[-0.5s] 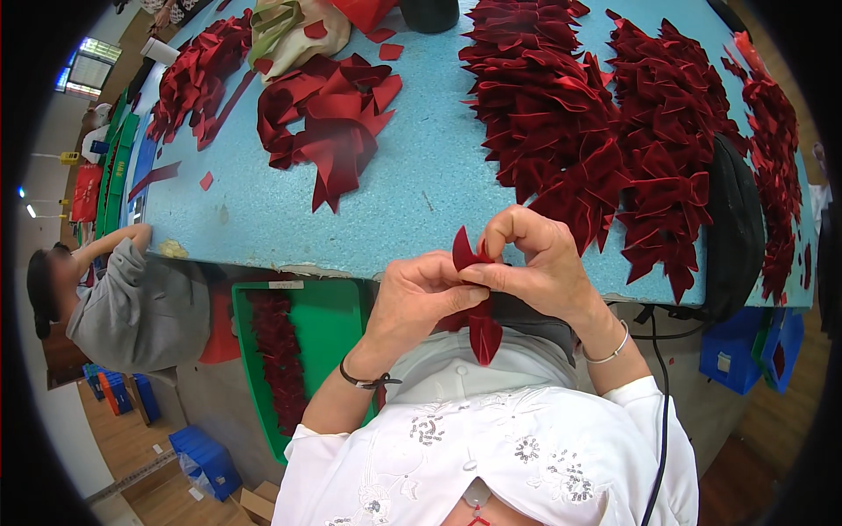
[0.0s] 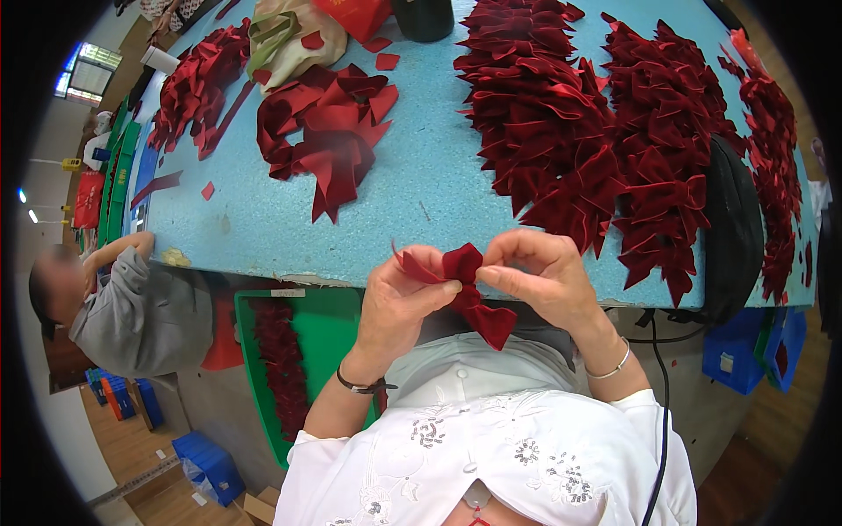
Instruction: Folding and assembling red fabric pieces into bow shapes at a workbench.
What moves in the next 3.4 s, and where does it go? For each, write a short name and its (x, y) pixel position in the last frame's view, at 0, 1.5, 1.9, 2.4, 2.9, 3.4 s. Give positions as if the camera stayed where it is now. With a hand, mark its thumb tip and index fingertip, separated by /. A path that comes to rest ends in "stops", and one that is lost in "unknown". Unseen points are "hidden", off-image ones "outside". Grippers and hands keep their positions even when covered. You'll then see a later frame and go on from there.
left hand: (453, 286)/(447, 269) (444, 274)/(464, 262) (444, 269)/(468, 263) (445, 269)/(462, 263) (454, 270)/(472, 264) (446, 269)/(457, 259)
right hand: (491, 271)/(493, 258) (496, 295)/(497, 276) (487, 286)/(491, 266) (509, 263)/(510, 252) (489, 285)/(496, 266) (511, 269)/(503, 254)

